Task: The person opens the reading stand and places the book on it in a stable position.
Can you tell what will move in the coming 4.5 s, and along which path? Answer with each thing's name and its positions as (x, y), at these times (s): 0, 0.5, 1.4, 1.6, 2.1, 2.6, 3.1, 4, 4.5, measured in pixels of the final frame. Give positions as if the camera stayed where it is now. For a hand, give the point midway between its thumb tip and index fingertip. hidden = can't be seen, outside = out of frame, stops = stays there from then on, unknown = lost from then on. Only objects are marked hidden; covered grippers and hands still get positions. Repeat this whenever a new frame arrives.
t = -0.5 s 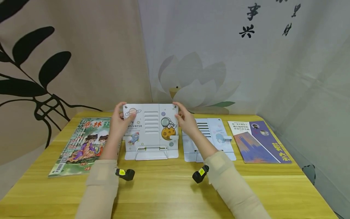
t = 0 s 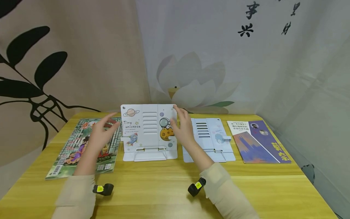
green illustrated magazine: (88, 147) (88, 147) (88, 146) (88, 146) (89, 146) (90, 145) (89, 143) (81, 137) (81, 122)
left hand: (115, 117) (92, 126) (67, 139) (67, 142) (68, 144) (67, 145) (61, 142) (49, 138) (45, 127)
right hand: (169, 112) (148, 129) (113, 157) (110, 158) (108, 159) (109, 162) (108, 163) (106, 160) (109, 151)

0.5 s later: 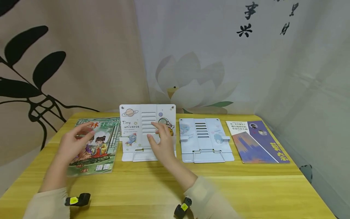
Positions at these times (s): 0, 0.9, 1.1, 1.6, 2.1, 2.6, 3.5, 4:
green illustrated magazine: (87, 147) (86, 146) (87, 146) (88, 146) (89, 145) (87, 143) (80, 137) (80, 122)
left hand: (90, 126) (66, 139) (66, 142) (66, 144) (66, 145) (59, 142) (47, 139) (43, 127)
right hand: (147, 129) (112, 157) (109, 158) (106, 160) (108, 162) (107, 164) (104, 160) (108, 151)

